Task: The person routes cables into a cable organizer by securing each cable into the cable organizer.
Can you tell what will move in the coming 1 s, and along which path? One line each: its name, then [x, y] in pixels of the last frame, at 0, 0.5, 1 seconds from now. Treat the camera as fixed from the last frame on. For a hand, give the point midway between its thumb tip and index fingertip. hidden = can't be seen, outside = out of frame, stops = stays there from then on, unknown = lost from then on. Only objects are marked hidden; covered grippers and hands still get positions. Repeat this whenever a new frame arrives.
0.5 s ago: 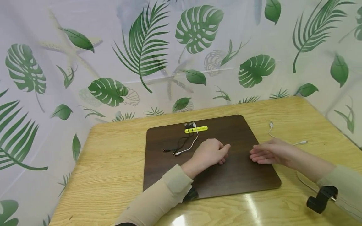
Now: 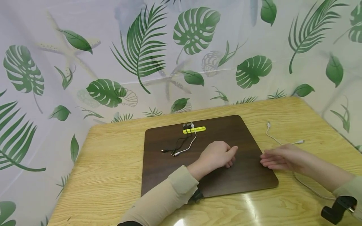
left hand: [236, 152] [245, 157] [251, 159]
right hand: [261, 151] [271, 155] [279, 158]

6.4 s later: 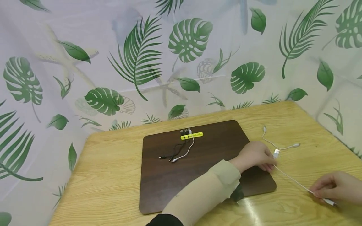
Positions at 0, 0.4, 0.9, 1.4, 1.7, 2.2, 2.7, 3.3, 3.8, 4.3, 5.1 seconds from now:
white USB cable: [296, 181] [287, 178] [269, 169] [255, 165] [248, 162] [237, 160] [229, 157] [220, 154] [213, 151] [207, 146] [203, 145]
left hand: [272, 161] [263, 157] [250, 150] [239, 146] [233, 143] [224, 141] [217, 140] [210, 138] [204, 136] [200, 133] [199, 131]

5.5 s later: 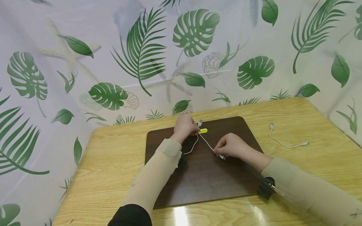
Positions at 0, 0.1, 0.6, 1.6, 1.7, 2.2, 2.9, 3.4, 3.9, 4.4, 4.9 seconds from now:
left hand: [202, 129] [202, 130] [203, 129] [204, 128] [204, 129] [203, 129] [204, 129] [203, 128] [203, 128] [210, 127] [219, 127]
right hand: [217, 150] [218, 150] [219, 150] [221, 148] [222, 148] [222, 148] [217, 153] [216, 156] [218, 153] [224, 151] [233, 149]

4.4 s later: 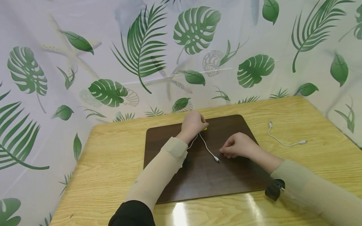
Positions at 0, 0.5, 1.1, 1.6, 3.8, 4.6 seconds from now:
white USB cable: [282, 143] [282, 143] [282, 143] [282, 143] [282, 143] [291, 140]
left hand: [210, 125] [218, 125] [228, 127] [236, 131] [260, 134] [267, 133]
right hand: [223, 149] [232, 147] [242, 146] [255, 146] unknown

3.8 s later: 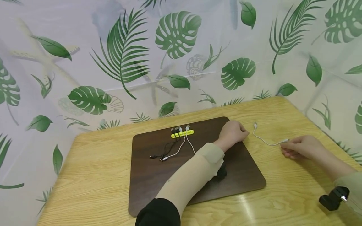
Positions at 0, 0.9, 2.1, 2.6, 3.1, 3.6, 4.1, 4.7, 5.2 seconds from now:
white USB cable: [266, 143] [267, 141] [269, 145] [268, 148] [265, 148] [259, 148] [256, 146] [250, 145] [241, 144]

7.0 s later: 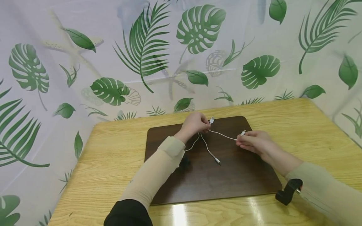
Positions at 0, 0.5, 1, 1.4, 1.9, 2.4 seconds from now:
white USB cable: [225, 136] [217, 136] [217, 137] [216, 137] [215, 138] hidden
right hand: [238, 135] [231, 135] [229, 137] [229, 138] [228, 140] unknown

